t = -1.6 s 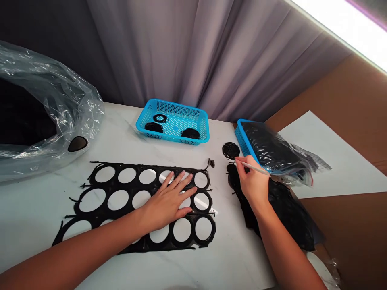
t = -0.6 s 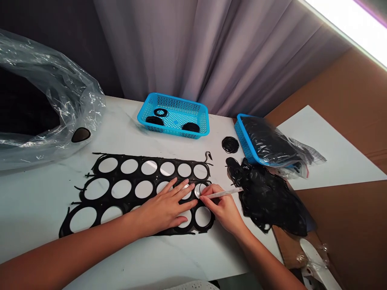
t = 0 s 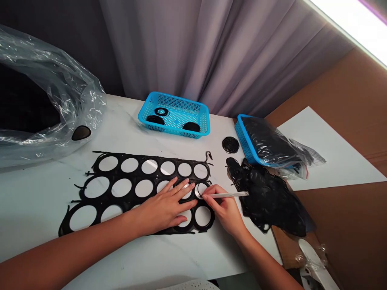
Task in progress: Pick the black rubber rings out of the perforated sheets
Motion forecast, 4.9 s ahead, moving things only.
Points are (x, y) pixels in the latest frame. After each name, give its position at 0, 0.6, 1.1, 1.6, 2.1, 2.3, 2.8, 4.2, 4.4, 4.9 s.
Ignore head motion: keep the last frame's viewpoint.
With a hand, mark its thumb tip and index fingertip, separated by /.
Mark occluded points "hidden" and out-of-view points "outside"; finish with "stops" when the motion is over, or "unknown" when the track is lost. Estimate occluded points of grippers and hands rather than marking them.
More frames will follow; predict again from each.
metal tweezers: (226, 195) (227, 206) (227, 207) (225, 202) (254, 189) (248, 208) (230, 231) (207, 229) (205, 231) (207, 245)
bunch of black rubber rings: (203, 188) (202, 189) (202, 189) (201, 189) (236, 170) (217, 197) (207, 216) (185, 218) (184, 219) (185, 215)
left hand: (187, 218)/(197, 203) (187, 219)/(197, 203) (188, 219)/(198, 202) (188, 218)/(198, 202) (188, 218)/(197, 202) (187, 235)/(200, 219) (185, 248)/(200, 229) (162, 251)/(178, 233) unknown
right hand: (205, 194)/(206, 200) (208, 200)/(208, 205) (207, 201)/(204, 204) (206, 199)/(207, 206) (238, 179)/(235, 182) (223, 203)/(227, 213) (208, 227)/(213, 237) (186, 231)/(194, 240) (186, 232)/(194, 241) (199, 220)/(191, 221)

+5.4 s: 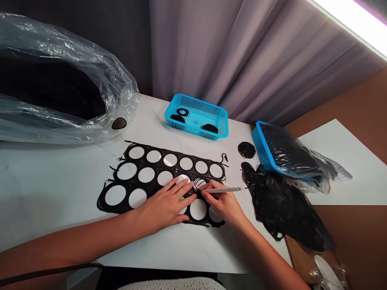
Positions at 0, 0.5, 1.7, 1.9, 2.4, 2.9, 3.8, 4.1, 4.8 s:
metal tweezers: (221, 190) (220, 191) (243, 169) (236, 162) (218, 166) (216, 168) (202, 162) (202, 168) (235, 148)
bunch of black rubber rings: (200, 184) (200, 184) (210, 181) (203, 167) (186, 170) (186, 171) (173, 170) (173, 170) (169, 166)
left hand: (189, 217)/(196, 195) (187, 216)/(197, 197) (212, 183)/(218, 151) (202, 167)/(205, 152) (188, 184)/(195, 175) (187, 184)/(196, 175) (176, 184)/(182, 173) (175, 184)/(182, 173) (176, 171)/(180, 164)
right hand: (203, 191)/(201, 194) (203, 191)/(204, 198) (216, 175)/(217, 181) (213, 164)/(217, 170) (204, 169)/(203, 172) (202, 171)/(201, 176) (188, 168)/(190, 172) (188, 171)/(188, 174) (216, 154)/(222, 158)

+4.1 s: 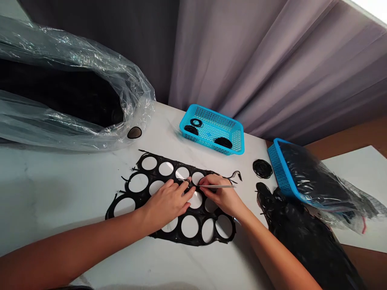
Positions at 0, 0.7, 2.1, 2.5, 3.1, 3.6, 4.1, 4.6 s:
metal tweezers: (217, 186) (258, 171) (197, 176) (221, 154) (181, 171) (180, 171) (180, 183) (206, 160)
bunch of black rubber rings: (185, 184) (182, 182) (166, 181) (166, 181) (150, 181) (151, 182) (149, 182) (138, 175)
left hand: (186, 200)/(194, 188) (190, 188)/(195, 181) (165, 193)/(176, 183) (165, 195)/(175, 185) (154, 197)/(161, 182) (155, 196)/(161, 183) (154, 196)/(160, 182) (149, 183)/(155, 166)
right hand: (202, 187)/(201, 191) (235, 175)/(241, 180) (183, 180)/(184, 184) (209, 157)/(207, 160) (165, 179)/(169, 182) (165, 178)/(167, 182) (171, 173)/(170, 177) (185, 175)/(191, 177)

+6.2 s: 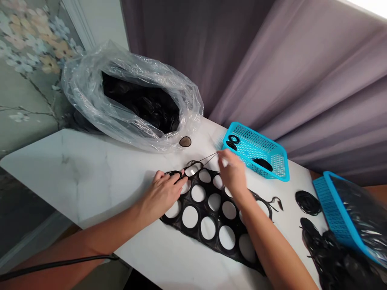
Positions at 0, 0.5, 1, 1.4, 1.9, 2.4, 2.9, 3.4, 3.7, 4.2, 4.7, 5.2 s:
metal tweezers: (224, 160) (272, 210) (258, 216) (256, 214) (255, 222) (314, 211) (263, 253) (269, 252) (281, 262) (258, 250) (257, 248) (265, 264)
black perforated rubber sheet: (215, 212) (223, 208) (216, 204) (217, 203) (217, 203) (220, 205) (221, 206) (222, 208) (227, 210) (227, 210) (222, 208) (221, 207)
bunch of black rubber rings: (176, 176) (200, 188) (214, 211) (214, 212) (214, 212) (215, 213) (211, 232) (212, 232) (225, 233) (210, 227) (211, 229) (212, 233)
left hand: (180, 185)/(188, 179) (201, 202)/(211, 196) (216, 231)/(226, 218) (216, 232)/(225, 218) (216, 232)/(226, 219) (216, 231)/(228, 220) (214, 255)/(226, 245) (215, 256)/(229, 249) (232, 249)/(243, 222) (214, 230)/(223, 225) (208, 248)/(226, 245) (207, 251)/(225, 248)
right hand: (222, 159)/(217, 161) (246, 207)/(248, 213) (238, 217)/(237, 220) (238, 216)/(237, 219) (237, 218)/(236, 224) (283, 196)/(285, 204) (241, 249)/(249, 261) (242, 243)/(239, 243) (247, 255)/(245, 261) (235, 245)/(240, 255) (236, 245)/(244, 256) (256, 241)/(247, 236)

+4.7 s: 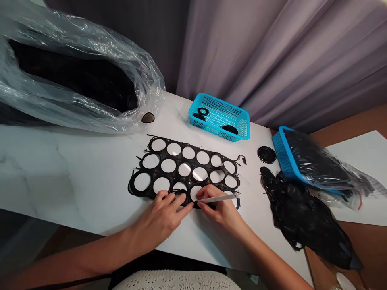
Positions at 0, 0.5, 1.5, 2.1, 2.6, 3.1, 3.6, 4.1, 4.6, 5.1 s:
metal tweezers: (216, 198) (222, 207) (198, 197) (226, 164) (234, 153) (202, 168) (202, 169) (203, 184) (205, 169) (182, 165)
bunch of black rubber rings: (180, 195) (181, 197) (163, 201) (161, 201) (171, 181) (169, 180) (170, 180) (170, 180) (161, 175) (142, 179)
left hand: (178, 210)/(193, 204) (177, 213)/(192, 206) (165, 217)/(177, 206) (163, 214)/(177, 207) (175, 197)/(182, 183) (179, 199)/(179, 182) (177, 199)/(180, 183) (177, 198)/(179, 183) (174, 197)/(174, 165) (145, 178)/(155, 179)
right hand: (200, 201)/(206, 207) (216, 193)/(209, 191) (183, 201)/(184, 206) (210, 159)/(212, 164) (214, 156)/(215, 160) (185, 178)/(189, 182) (187, 177)/(187, 180) (194, 173)/(190, 175) (189, 184)/(188, 187) (169, 173)/(168, 174)

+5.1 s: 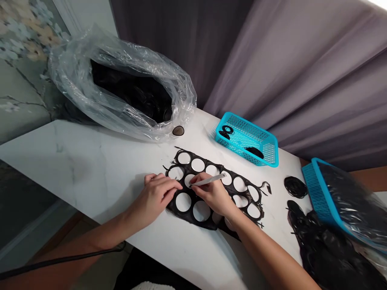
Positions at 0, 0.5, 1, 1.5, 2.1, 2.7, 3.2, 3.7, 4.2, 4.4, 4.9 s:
metal tweezers: (208, 180) (207, 180) (232, 158) (200, 168) (212, 169) (184, 197) (176, 230) (208, 195) (213, 200) (205, 205) (204, 208)
black perforated rubber sheet: (212, 192) (210, 191) (211, 194) (206, 192) (205, 191) (205, 198) (207, 198) stops
bunch of black rubber rings: (169, 187) (172, 188) (172, 187) (156, 187) (129, 186) (140, 208) (144, 208) (156, 207) (161, 210) stops
left hand: (172, 186)/(180, 190) (165, 194)/(185, 190) (162, 195)/(184, 190) (154, 183)/(166, 177) (128, 180)/(136, 178) (149, 222)/(161, 208) (148, 222)/(161, 210) (159, 222)/(176, 209) (165, 226)/(181, 213) stops
right hand: (193, 186)/(193, 187) (192, 186)/(193, 187) (226, 157)/(222, 158) (184, 176)/(185, 179) (198, 171)/(203, 173) (168, 204)/(169, 208) (165, 211)/(163, 219) (190, 201)/(193, 207) (194, 200)/(194, 204) (186, 211)/(187, 215) (185, 212)/(187, 217)

